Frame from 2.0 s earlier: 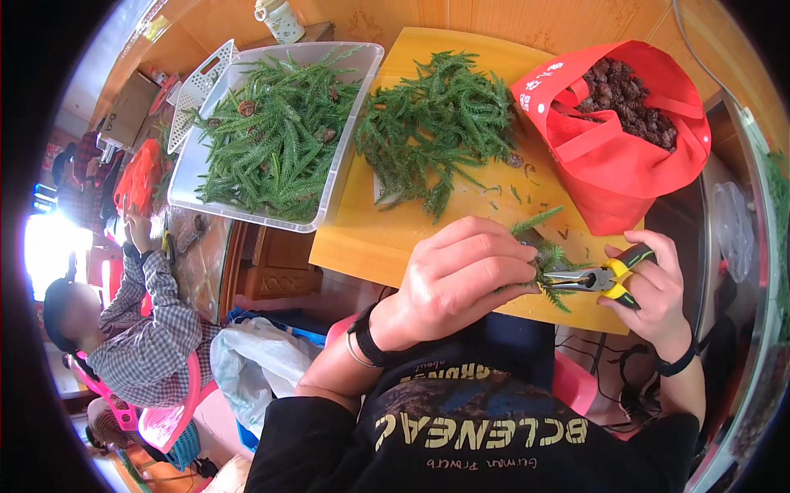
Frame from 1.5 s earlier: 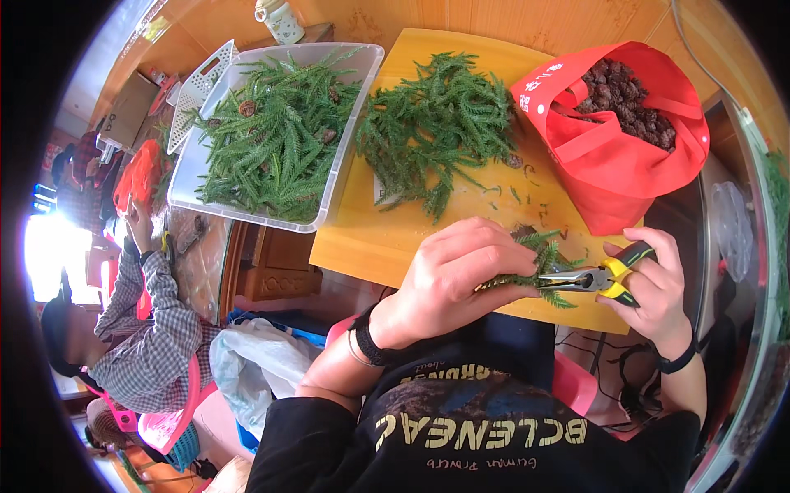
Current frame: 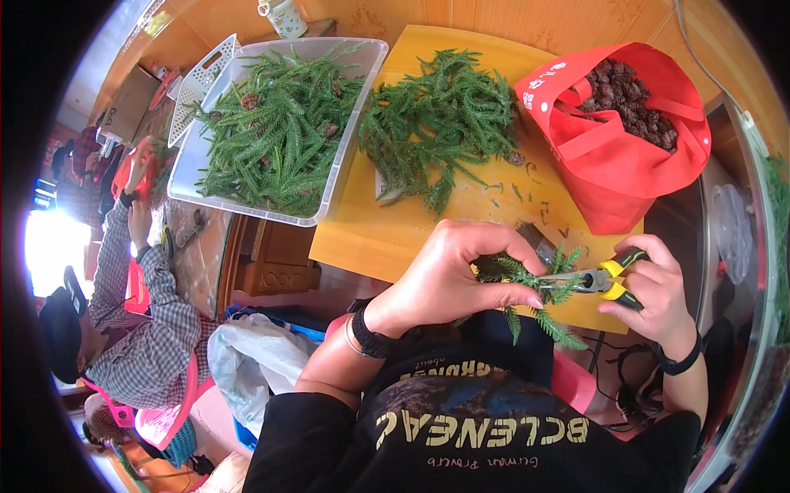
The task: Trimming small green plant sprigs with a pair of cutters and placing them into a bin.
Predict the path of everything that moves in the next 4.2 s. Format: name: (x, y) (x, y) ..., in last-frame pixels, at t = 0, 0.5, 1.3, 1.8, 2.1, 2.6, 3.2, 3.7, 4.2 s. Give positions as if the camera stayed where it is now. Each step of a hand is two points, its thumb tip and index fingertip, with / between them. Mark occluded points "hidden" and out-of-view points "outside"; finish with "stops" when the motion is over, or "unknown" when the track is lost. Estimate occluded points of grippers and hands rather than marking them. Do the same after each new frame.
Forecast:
yellow and black pliers: (599, 281) (597, 279) (620, 253) (597, 248) (594, 244) stops
green sprig with pine cone: (536, 282) (531, 283) (523, 261) (470, 213) (264, 70) (257, 127) (258, 146) (260, 162) (260, 162)
green sprig: hidden hidden hidden hidden hidden hidden hidden (432, 171) (475, 196)
left hand: (533, 307)/(531, 275) (533, 304)/(529, 271) (517, 274)/(514, 234) (452, 222)/(444, 183) (240, 67)/(236, 54) (242, 121)/(239, 110) (264, 137)/(277, 126) (427, 199)/(425, 184) (455, 215)/(451, 195)
right hand: (600, 311)/(624, 286) (600, 313)/(625, 286) (619, 282)/(624, 282) (593, 285)/(608, 277) (588, 289)/(603, 276) (588, 287)/(602, 276) (590, 287)/(604, 274) (604, 285)/(616, 275) (532, 227)/(534, 216)

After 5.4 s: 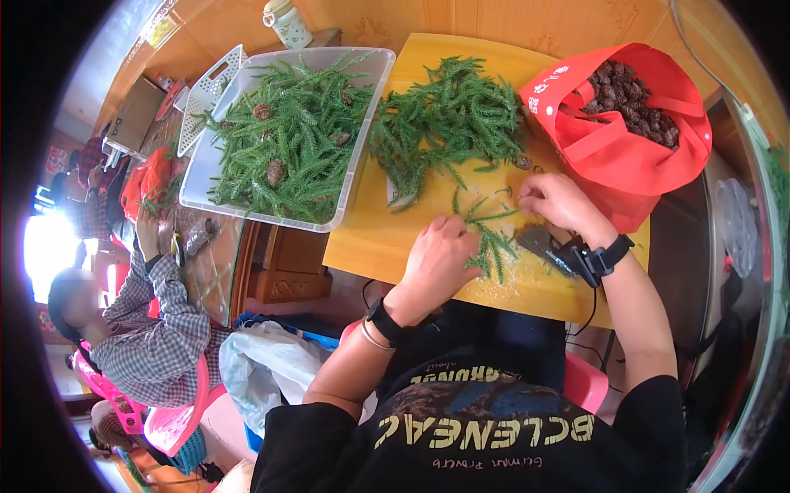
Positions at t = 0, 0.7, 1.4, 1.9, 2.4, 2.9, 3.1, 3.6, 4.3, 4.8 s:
green sprig: (484, 237) (481, 236) (490, 215) stops
small pine cone: (523, 161) (526, 159) (519, 243) (521, 247) (523, 246) (524, 249) (526, 250) (528, 256) (525, 265) (523, 271)
thin brown wire: (509, 194) (516, 210) (528, 235) (532, 250) (528, 253) (528, 253) (516, 253) (528, 254) hidden hidden
left hand: (475, 271)/(470, 253) (468, 271)/(467, 249) (508, 248)/(516, 217) (521, 266)/(523, 229) (530, 270)/(513, 226) (534, 274)/(518, 230) (535, 277)/(518, 234) (514, 264)/(513, 243) (508, 275)/(520, 257) (507, 279)/(514, 267)
right hand: (524, 200)/(525, 198) (524, 165)/(531, 155) (548, 248)/(538, 233) (574, 246)/(552, 239) (546, 256)/(542, 242) (545, 255)/(543, 244) (546, 254)/(544, 242) (544, 267)/(544, 254) (539, 273)/(545, 263) (538, 272)/(544, 266)

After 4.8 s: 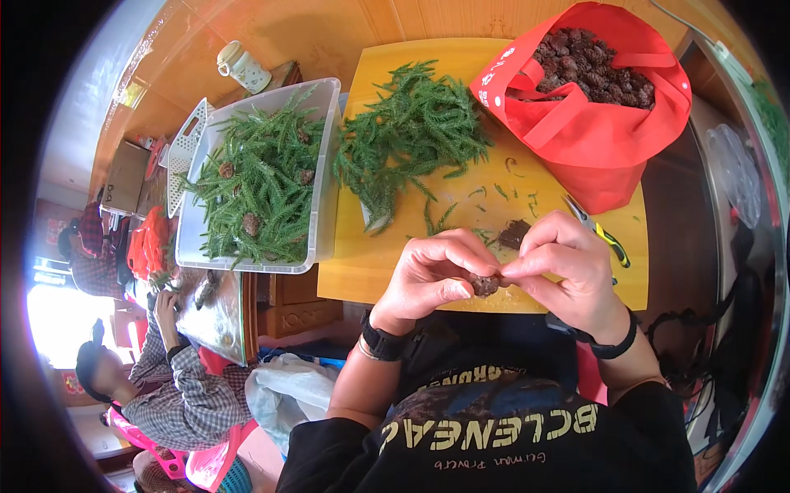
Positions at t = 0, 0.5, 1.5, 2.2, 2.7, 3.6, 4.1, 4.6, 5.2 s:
small pine cone: (485, 282) (486, 291) hidden (499, 283) (500, 281) (495, 284) (502, 295) (508, 300) (515, 297)
thin brown wire: hidden hidden hidden (509, 256) (515, 267) (504, 265) (514, 274) (525, 283) (529, 281)
left hand: (469, 294)/(480, 277) (476, 309)/(483, 281) (497, 306)/(503, 289) (492, 283)/(501, 264) (496, 286)/(505, 268) (488, 282)/(497, 268) (493, 294)/(504, 276) (502, 305)/(508, 288) (505, 301)/(509, 287)
right hand: (510, 277)/(511, 272) (514, 285)/(511, 279) (535, 280)/(528, 270) (551, 258)/(538, 220) (519, 249)/(518, 248) (540, 258)/(516, 228) (525, 311)/(503, 275) (522, 321)/(518, 289) (527, 280)/(532, 277)

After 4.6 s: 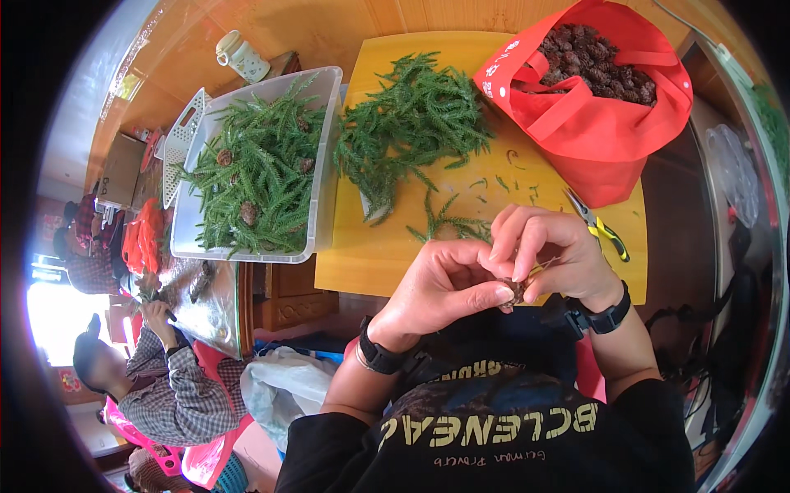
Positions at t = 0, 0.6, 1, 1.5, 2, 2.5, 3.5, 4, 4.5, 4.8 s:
yellow and black pliers: (591, 219) (591, 219) (591, 219) (591, 219) (591, 219) (591, 219) (620, 239) (565, 256) stops
small pine cone: (513, 291) (520, 287) (525, 286) (527, 291) (528, 273) (529, 266) (491, 243) (495, 255) (496, 260) (493, 251)
thin brown wire: (531, 274) (535, 272) (541, 274) (542, 267) (543, 261) (528, 250) (497, 228) (500, 225) (501, 225) (499, 215)
left hand: (508, 296)/(513, 279) (510, 292)/(514, 278) (513, 287)/(519, 272) (513, 291)/(519, 275) (525, 282)/(527, 264) (522, 272)/(524, 256) (473, 242)/(478, 221) (477, 254)/(483, 232) (479, 258)/(482, 239) (488, 259)/(478, 238)
right hand: (528, 311)/(524, 279) (534, 270)/(538, 267) (549, 262)/(544, 260) (538, 292)/(541, 274) (537, 277)/(549, 264) (540, 267)/(549, 258) (622, 272)/(636, 271) (581, 301)/(604, 285) (579, 298)/(602, 284) (578, 294)/(604, 282)

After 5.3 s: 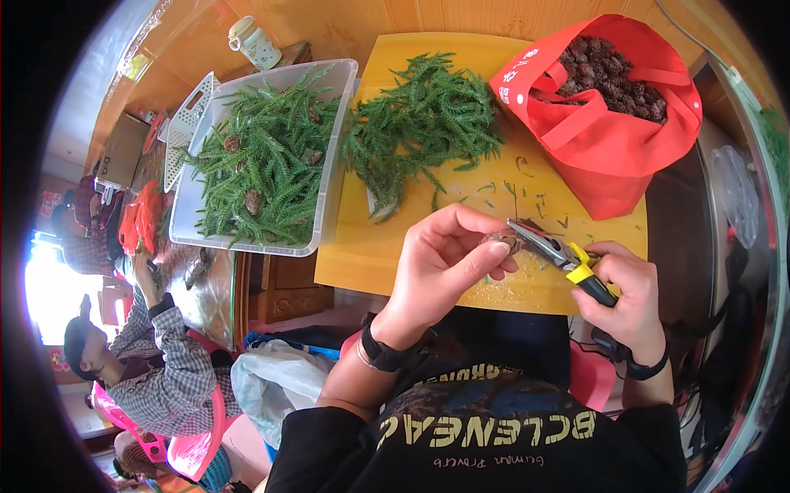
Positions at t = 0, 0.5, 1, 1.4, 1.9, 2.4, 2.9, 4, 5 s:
yellow and black pliers: (567, 258) (567, 260) (564, 265) (609, 242) (601, 239) (603, 239) (603, 239) hidden hidden
green sprig: (468, 225) (468, 225) (468, 225) (468, 225) (468, 225) (468, 225) (466, 251) (543, 70) (554, 69)
small pine cone: (501, 244) (505, 243) (513, 238) (506, 236) (517, 268) (555, 326) (558, 282) (592, 128) (568, 133)
thin brown wire: (515, 212) (520, 211) (522, 209) (510, 215) (522, 245) (548, 255) (568, 262) (589, 116) (555, 123)
left hand: (500, 254)/(500, 228) (500, 246)/(501, 226) (508, 254)/(499, 236) (501, 243)/(495, 218) (516, 281)/(513, 248) (545, 335)/(539, 319) (480, 277)/(473, 243) (508, 101)/(522, 54) (530, 106)/(519, 53)
right hand: (579, 294)/(604, 289) (579, 297)/(601, 291) (577, 308)/(597, 300) (616, 281)/(627, 279) (605, 274)/(618, 265) (571, 336)/(567, 302) (568, 278)/(554, 271) (581, 131)/(578, 117) (551, 138)/(552, 140)

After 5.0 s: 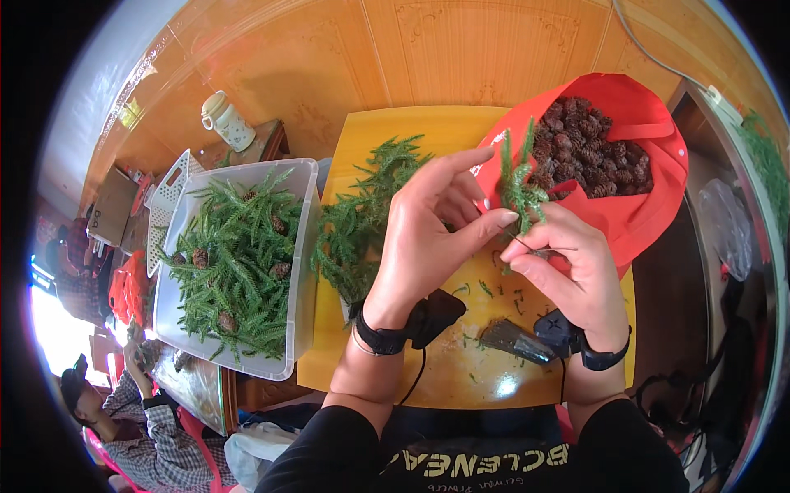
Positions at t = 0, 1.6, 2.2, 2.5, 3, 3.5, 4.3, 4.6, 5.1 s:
green sprig: (518, 191) (503, 213) (503, 200) (516, 203) (530, 215) (537, 222) (530, 219) (510, 281) (445, 368)
small pine cone: (538, 254) (558, 243) (553, 281) (535, 264) (534, 243) (537, 245) (536, 238) (527, 285) (497, 390)
thin brown wire: (523, 244) hidden (539, 254) (523, 239) hidden hidden hidden hidden hidden
left hand: (496, 219)/(483, 152) (490, 220)/(482, 203) (482, 211)/(470, 198) (499, 219)/(483, 208) (506, 227)/(498, 222) (505, 253)/(510, 246) (509, 240)/(498, 223) (494, 286)/(486, 262) (436, 368)/(424, 360)
right hand: (517, 265)/(519, 263) (539, 253)/(534, 244) (532, 302)/(554, 256) (515, 286)/(540, 247) (529, 263)/(559, 200) (530, 267)/(545, 208) (531, 254)/(551, 214) (528, 297)/(539, 263) (499, 396)/(506, 369)

